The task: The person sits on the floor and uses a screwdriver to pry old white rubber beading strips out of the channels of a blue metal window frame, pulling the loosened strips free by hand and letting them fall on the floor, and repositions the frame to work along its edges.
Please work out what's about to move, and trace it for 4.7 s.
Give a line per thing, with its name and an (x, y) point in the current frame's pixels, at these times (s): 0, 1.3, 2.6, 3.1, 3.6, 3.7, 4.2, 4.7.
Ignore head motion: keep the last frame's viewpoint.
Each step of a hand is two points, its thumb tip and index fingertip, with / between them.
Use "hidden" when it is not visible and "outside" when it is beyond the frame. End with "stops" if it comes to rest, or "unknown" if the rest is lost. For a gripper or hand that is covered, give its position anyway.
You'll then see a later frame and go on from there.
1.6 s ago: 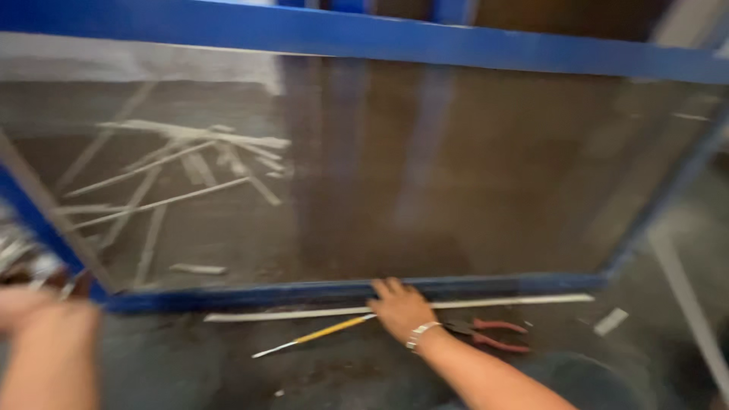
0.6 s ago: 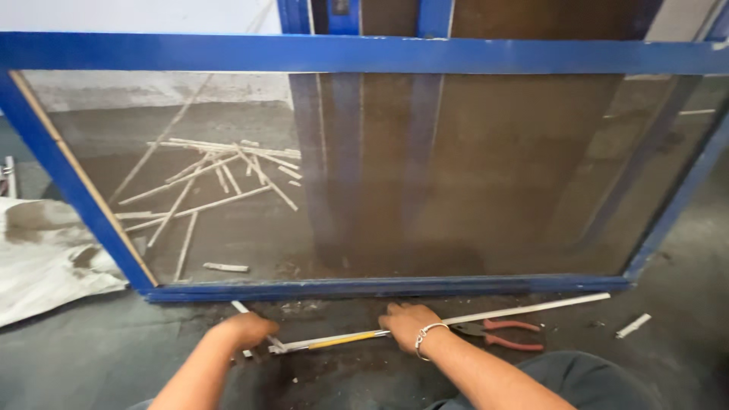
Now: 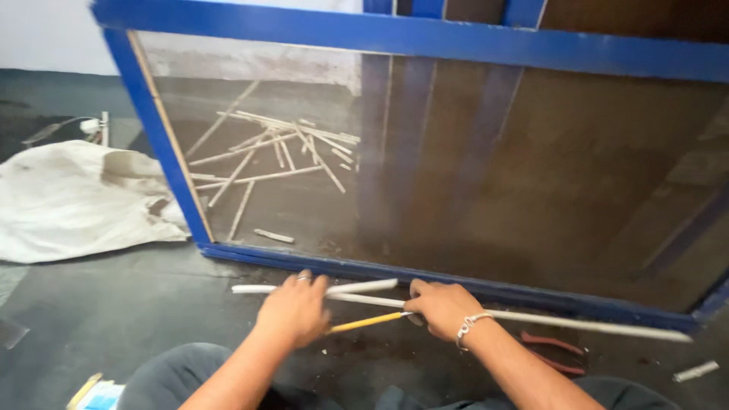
blue window frame with mesh: (421, 171) (426, 173) (406, 86) (426, 109) (416, 127) (405, 135) stops
red-handled pliers: (542, 351) (542, 351) (542, 351) (542, 351) (542, 351) (542, 351) (519, 348) (476, 296)
long white beading strip: (478, 313) hidden (174, 198) stops
medium white beading strip: (316, 289) (187, 268) stops
left hand: (325, 312)/(321, 279) (160, 122)/(100, 84) outside (250, 77)/(231, 68) (284, 197)/(267, 181) (302, 233)/(280, 218) (354, 345)/(351, 315) (435, 366)/(439, 343)
right hand: (427, 319)/(417, 318) (435, 291)/(444, 288) outside outside (551, 206)/(590, 187) (529, 270)/(561, 252) (532, 366)/(535, 349) (479, 312)/(484, 302)

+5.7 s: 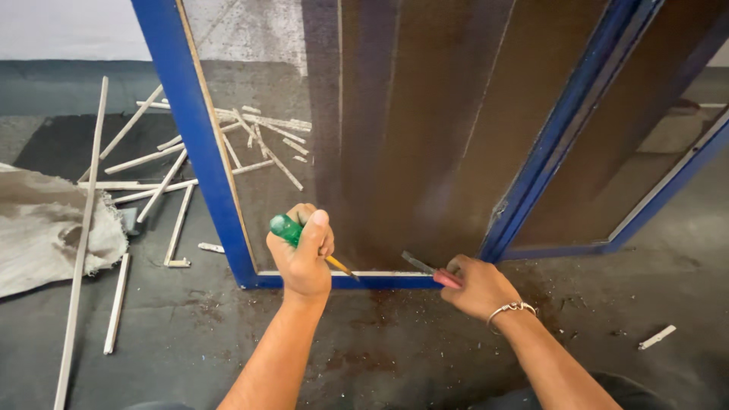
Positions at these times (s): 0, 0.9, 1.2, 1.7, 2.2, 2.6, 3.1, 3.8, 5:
blue window frame with mesh: (370, 137) (370, 137) (370, 137) (370, 137) (370, 137) (370, 137) (384, 120) (376, 136) (371, 134)
green and yellow screwdriver: (317, 251) (356, 221) (389, 227) (389, 224) (384, 219) (380, 215) (370, 219) (374, 222) (398, 355)
red-handled pliers: (444, 277) (451, 268) (577, 126) (414, 181) (408, 210) (479, 312) (449, 319) stops
left hand: (320, 213)/(314, 239) (373, 218)/(369, 213) (410, 225)/(410, 227) (406, 214)/(406, 214) (400, 211)/(403, 210) (338, 272)/(329, 260) (274, 260)/(260, 262) (275, 282)/(260, 285) (274, 280)/(258, 282)
right hand: (448, 291)/(453, 275) (454, 280)/(455, 261) (514, 178)/(507, 168) (439, 184)/(444, 163) (429, 211)/(432, 199) (472, 308)/(477, 296) (364, 185)/(370, 158) (360, 191)/(368, 180) (416, 395)/(397, 361)

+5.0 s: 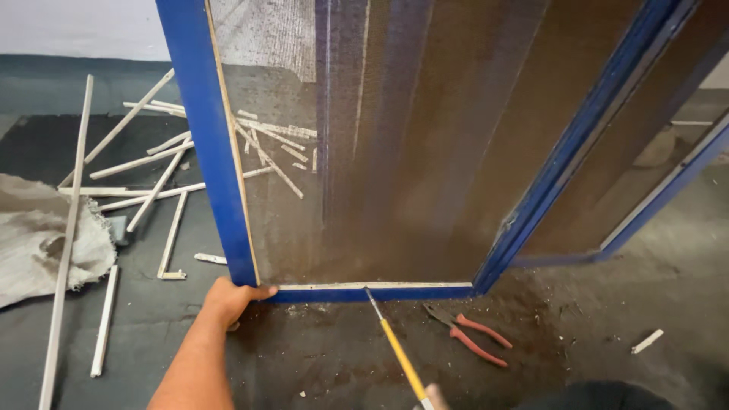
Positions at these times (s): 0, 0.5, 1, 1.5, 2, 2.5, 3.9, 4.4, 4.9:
blue window frame with mesh: (387, 142) (391, 141) (394, 140) (394, 143) (391, 130) (404, 119) (390, 144) stops
green and yellow screwdriver: (408, 367) (448, 300) (438, 323) (449, 298) (443, 309) (428, 270) (458, 304) (453, 307) (443, 300)
right hand: (432, 408)/(413, 373) (474, 320)/(474, 329) (470, 341)/(462, 340) (497, 312)/(488, 287) (491, 326)/(485, 301) (477, 273)/(494, 267) (508, 322)/(513, 303) (501, 321)/(504, 306) (490, 314)/(496, 302)

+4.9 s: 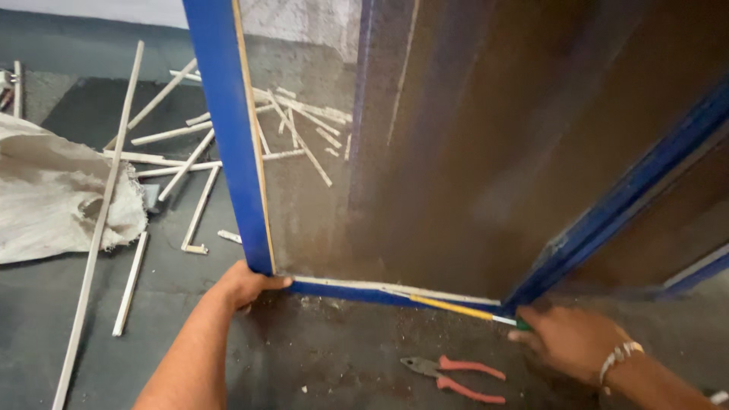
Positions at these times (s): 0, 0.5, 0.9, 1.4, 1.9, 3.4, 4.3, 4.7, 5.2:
blue window frame with mesh: (433, 142) (427, 151) (422, 154) (420, 153) (428, 146) (444, 132) (440, 136) (435, 143) (440, 135)
green and yellow screwdriver: (469, 312) (461, 311) (461, 306) (455, 304) (445, 305) (439, 301) (433, 299) (432, 295) (431, 293)
bent white beading strip: (421, 292) (418, 291) (418, 292) (413, 289) (414, 290) (414, 289) stops
right hand: (520, 340)/(529, 326) (501, 335)/(508, 316) (503, 329)/(511, 309) (489, 326)/(503, 311) (482, 328)/(465, 299) (478, 326)/(468, 303) (470, 326)/(454, 301) (467, 328)/(454, 300) (464, 311)/(445, 287)

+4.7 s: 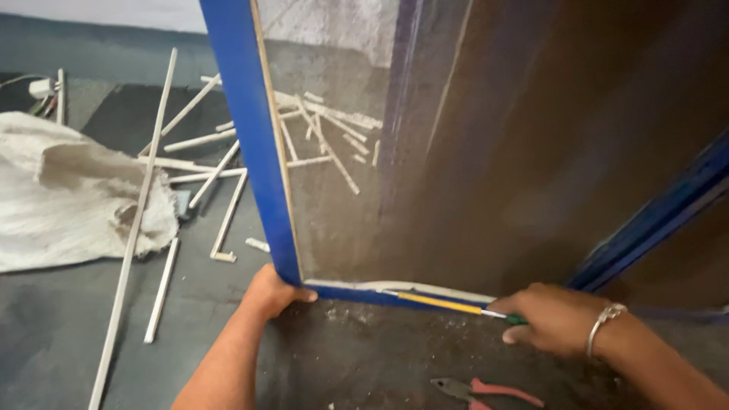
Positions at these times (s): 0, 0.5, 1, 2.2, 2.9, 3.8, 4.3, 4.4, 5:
blue window frame with mesh: (467, 148) (472, 141) (471, 139) (482, 145) (480, 134) (495, 130) (490, 126) (479, 134) (455, 130)
green and yellow screwdriver: (465, 309) (461, 304) (453, 312) (463, 305) (450, 275) (453, 331) (455, 357) stops
bent white beading strip: (442, 290) (442, 294) (439, 290) (444, 293) (445, 293) (448, 300) stops
left hand: (312, 298)/(306, 278) (314, 295)/(305, 278) (316, 295)/(303, 277) (321, 296)/(309, 276) (321, 295)/(310, 273) (323, 293)/(308, 263) (334, 293)/(303, 280) (345, 288)/(313, 284) (334, 269)/(328, 274)
right hand: (503, 346)/(489, 314) (496, 325)/(476, 298) (494, 350)/(483, 321) (528, 333)/(484, 299) (487, 290)/(484, 273) (308, 248)/(314, 244) (507, 367)/(509, 344) (534, 318)/(551, 301) (547, 293)/(571, 301)

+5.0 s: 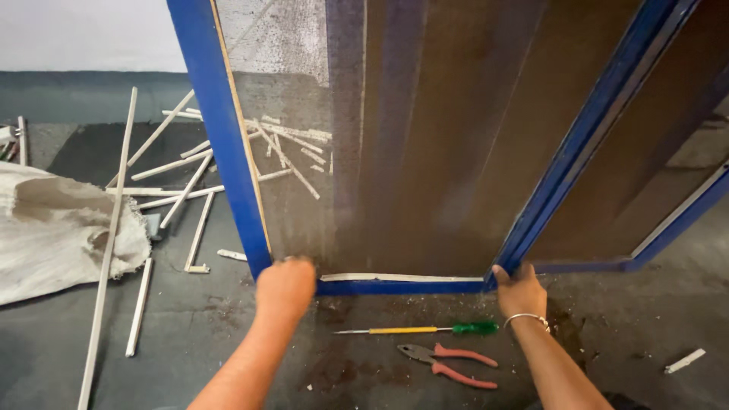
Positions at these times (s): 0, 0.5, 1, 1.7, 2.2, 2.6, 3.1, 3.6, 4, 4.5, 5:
blue window frame with mesh: (399, 137) (387, 140) (389, 147) (386, 156) (385, 155) (387, 146) (380, 147) (374, 148) (365, 154) (375, 148) (375, 148)
green and yellow screwdriver: (419, 329) (419, 329) (419, 329) (419, 329) (419, 329) (419, 329) (419, 329) (419, 329) (419, 329) (445, 289) (341, 304)
short white beading piece: hidden hidden hidden (317, 280) (318, 354) (212, 228) stops
left hand: (302, 270)/(298, 276) (317, 284)/(318, 279) (313, 271)/(305, 270) (299, 287)/(307, 276) (311, 354)/(324, 346) (220, 262)/(183, 262) (341, 276)/(346, 282) (344, 271)/(345, 275) (339, 280)/(341, 287) (344, 307)/(336, 292) (297, 332)/(286, 314)
right hand: (494, 268)/(516, 272) (496, 267)/(517, 273) (495, 268)/(520, 272) (494, 270)/(522, 273) (492, 270)/(517, 274) (490, 265)/(515, 269) (483, 279)/(516, 272) (490, 277)/(517, 274) (463, 345)/(466, 332) (407, 327)/(415, 318) (477, 278)/(483, 281)

